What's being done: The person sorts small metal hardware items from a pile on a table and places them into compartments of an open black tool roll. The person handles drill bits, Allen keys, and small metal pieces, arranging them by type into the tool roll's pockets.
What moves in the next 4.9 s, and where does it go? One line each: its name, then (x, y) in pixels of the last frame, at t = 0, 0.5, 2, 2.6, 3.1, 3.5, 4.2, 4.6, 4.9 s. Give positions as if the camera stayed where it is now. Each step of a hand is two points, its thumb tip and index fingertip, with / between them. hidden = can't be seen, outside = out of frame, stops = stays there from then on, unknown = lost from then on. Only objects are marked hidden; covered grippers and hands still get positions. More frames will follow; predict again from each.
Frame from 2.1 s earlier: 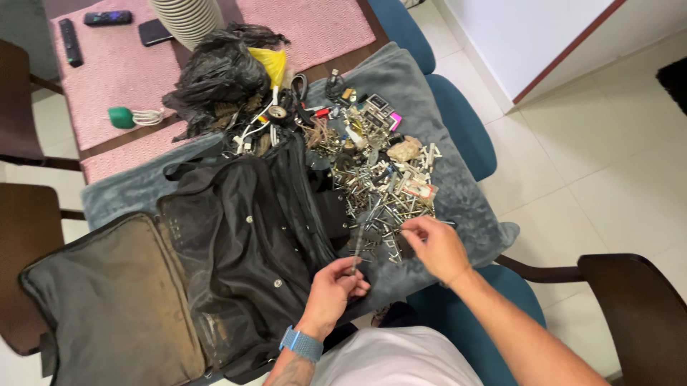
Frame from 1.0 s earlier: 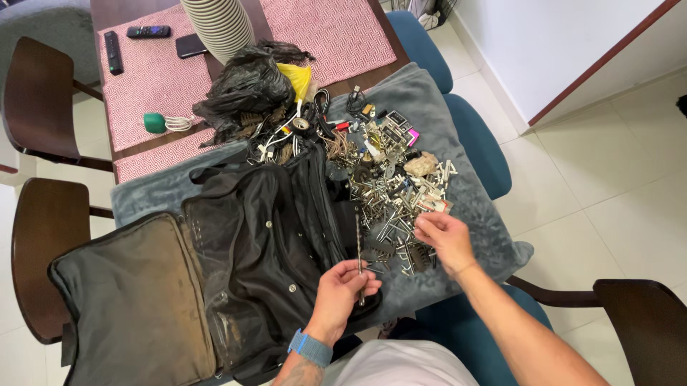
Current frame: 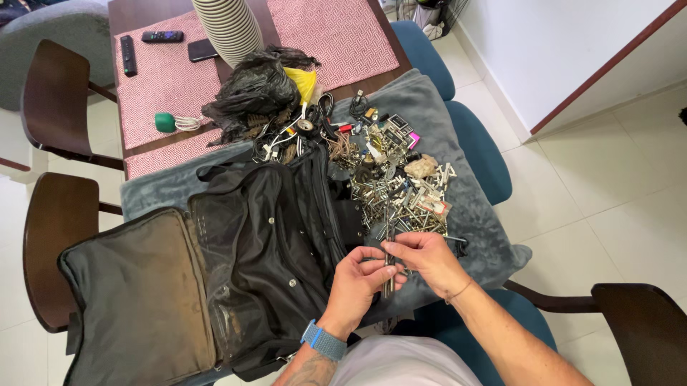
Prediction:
long twist drill bit: (386, 252) (358, 254) (360, 265) (343, 270) (347, 268) (352, 269) (360, 254) (302, 273) (227, 308)
thick dark drill bit: (392, 261) (361, 264) (367, 277) (349, 283) (352, 279) (357, 281) (369, 270) (310, 290) (234, 325)
short silver drill bit: hidden hidden hidden hidden hidden hidden (385, 257) (322, 293) (247, 324)
left hand: (391, 267)/(386, 258) (371, 278)/(374, 267) (368, 273)/(373, 269) (350, 273)/(356, 269) (353, 274)/(357, 267) (359, 276)/(362, 270) (370, 266)/(373, 254) (314, 285)/(321, 272) (235, 320)/(244, 301)
right hand: (390, 246)/(388, 255) (419, 248)/(417, 242) (403, 258)/(404, 244) (426, 241)/(433, 231) (388, 267)/(378, 254) (395, 256)/(392, 253) (387, 273)/(384, 262) (325, 295)/(325, 281) (250, 330)/(255, 322)

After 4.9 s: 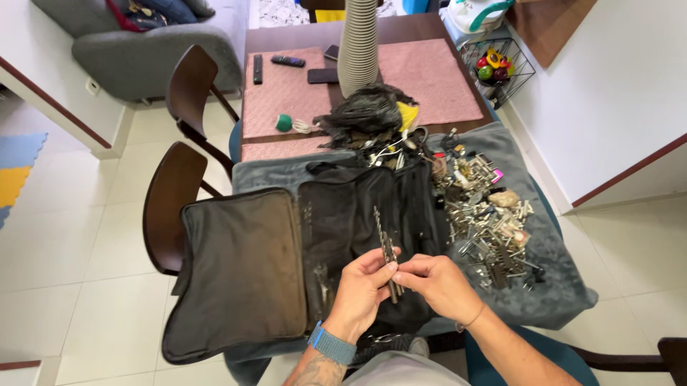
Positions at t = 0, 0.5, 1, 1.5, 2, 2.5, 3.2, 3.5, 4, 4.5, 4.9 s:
long twist drill bit: (385, 253) (343, 266) (356, 262) (367, 216) (357, 224) hidden hidden hidden hidden hidden hidden
thick dark drill bit: (390, 268) (348, 284) (363, 280) (372, 227) (360, 226) hidden hidden hidden hidden hidden hidden
short silver drill bit: (396, 271) (354, 290) (368, 285) (376, 228) (363, 228) hidden hidden hidden hidden hidden hidden
open black tool bag: (304, 259) (304, 259) (304, 259) (304, 259) (308, 255) (305, 252) (307, 239) stops
left hand: (394, 262)/(398, 250) (347, 274)/(358, 261) (362, 269)/(372, 261) (337, 220)/(333, 223) (340, 208)/(330, 206) (329, 200)/(320, 199) (330, 227)/(314, 213) (337, 234)/(334, 233) (420, 258)/(421, 251) (473, 274)/(466, 257) (472, 279)/(466, 271)
right hand: (398, 277)/(395, 275) (349, 300)/(354, 301) (362, 293)/(368, 303) (369, 234)/(369, 246) (358, 229)/(361, 238) (337, 229)/(336, 225) (350, 210)/(357, 222) (373, 225)/(373, 224) (452, 287)/(455, 282) (497, 281)/(495, 273) (481, 260)/(472, 250)

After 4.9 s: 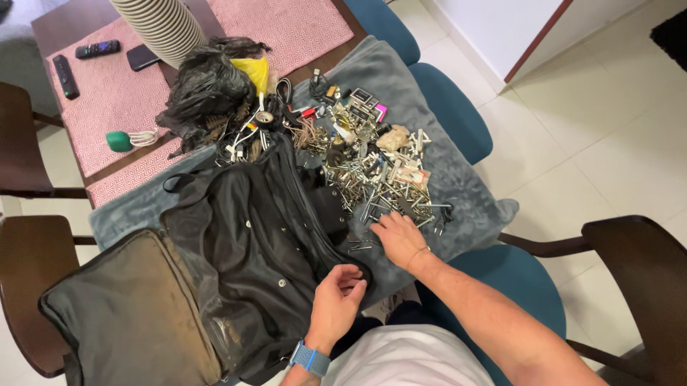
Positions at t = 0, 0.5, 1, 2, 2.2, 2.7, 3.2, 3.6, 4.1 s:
slim brass-toned drill bit: hidden hidden (387, 224) (389, 231) (364, 234) (349, 258) (343, 254) (342, 253) (357, 253)
small thin drill bit: hidden hidden hidden hidden hidden hidden hidden (378, 248) (362, 257)
left hand: (363, 283)/(359, 271) (363, 272)/(357, 262) (368, 245)/(367, 230) (352, 242)/(354, 228) (346, 239)/(347, 223) (360, 271)/(363, 265) (354, 266)/(358, 263) (344, 263)/(344, 255) (362, 263)/(364, 250)
right hand: (385, 239)/(374, 230) (375, 241)/(374, 237) (418, 214)/(411, 208) (425, 233)/(422, 222) (407, 246)/(401, 239) (411, 262)/(412, 253) (370, 247)/(368, 241) (374, 249)/(372, 244) (370, 254)/(363, 240)

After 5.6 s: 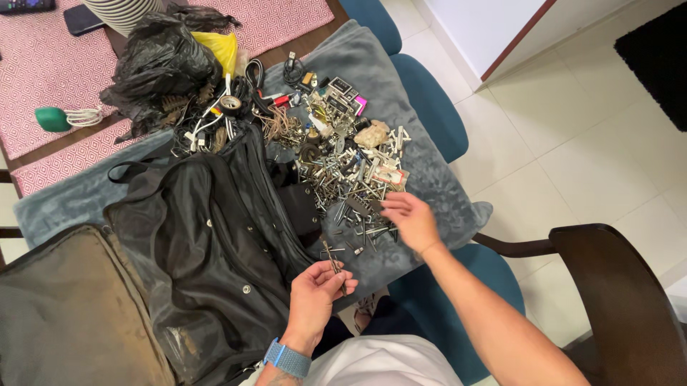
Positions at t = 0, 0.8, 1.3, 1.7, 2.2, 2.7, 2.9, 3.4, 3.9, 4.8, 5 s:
slim brass-toned drill bit: (332, 261) (333, 263) (332, 262) (329, 260) (342, 256) (345, 260) (348, 264) (286, 280) (195, 251) hidden hidden
small thin drill bit: (337, 271) (338, 273) (336, 271) (334, 269) (347, 266) (349, 270) (351, 273) (288, 290) (197, 265) hidden hidden
left hand: (342, 273)/(343, 266) (342, 276)/(344, 270) (341, 274)/(343, 268) (340, 274)/(341, 267) (351, 269)/(352, 263) (354, 272)/(357, 265) (356, 277)/(356, 267) (291, 300)/(286, 296) (162, 293)/(160, 304) (132, 295)/(118, 275) (128, 289)/(109, 263)
right hand: (386, 209)/(385, 196) (379, 237)/(383, 237) (359, 237)/(354, 220) (373, 253)/(372, 231) (388, 244)/(388, 223) (395, 258)/(394, 241) (377, 257)/(373, 251) (292, 281)/(290, 278) (194, 255)/(197, 258) (171, 229)/(167, 245) (175, 245)/(189, 241)

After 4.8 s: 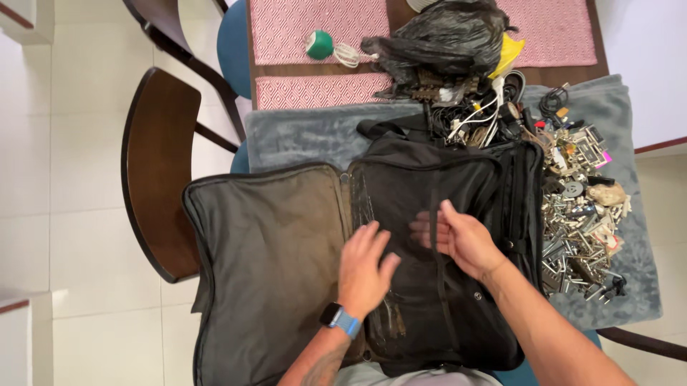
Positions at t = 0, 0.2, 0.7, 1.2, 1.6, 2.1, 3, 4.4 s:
black screwdriver bit holder: (585, 262) (585, 262) (585, 262) (585, 262) (585, 262) (585, 262) (627, 274) (679, 282)
left hand: (395, 258)/(385, 233) (407, 253)/(389, 220) (446, 265)/(432, 239) (576, 335)/(567, 313) (610, 364)/(601, 344) (595, 338)/(586, 322) (650, 305)/(636, 285) outside
right hand: (446, 209)/(422, 219) (433, 223)/(433, 222) (474, 262)/(473, 255) (583, 331)/(575, 318) (613, 334)/(606, 323) (616, 317)/(613, 303) (648, 285)/(639, 262) outside

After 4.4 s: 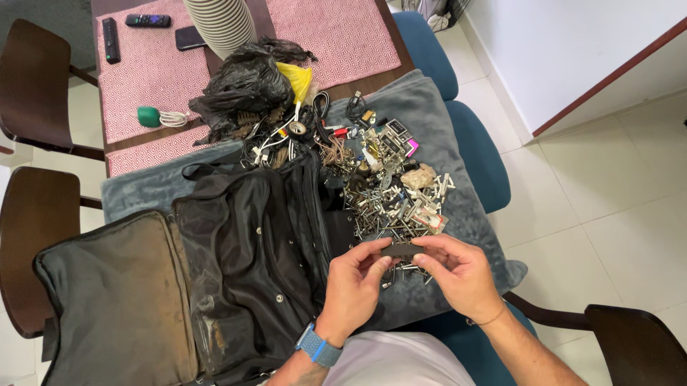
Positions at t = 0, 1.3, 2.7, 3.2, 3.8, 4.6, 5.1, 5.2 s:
black screwdriver bit holder: (403, 250) (370, 264) (277, 287) (238, 300) (252, 287) stops
second black screwdriver bit holder: hidden hidden (255, 293) (228, 297) (235, 288) stops
left hand: (388, 260)/(392, 242) (353, 271)/(357, 261) (246, 317)/(246, 289) (190, 334)/(198, 304) (202, 327)/(208, 298) (201, 323)/(199, 278) (201, 310)/(220, 307) (200, 313)/(218, 312)
right hand: (419, 260)/(414, 242) (384, 280)/(385, 263) (274, 309)/(271, 273) (229, 326)/(228, 292) (237, 309)/(232, 281) (227, 324)/(220, 291) (225, 326)/(232, 265) (235, 323)/(237, 263)

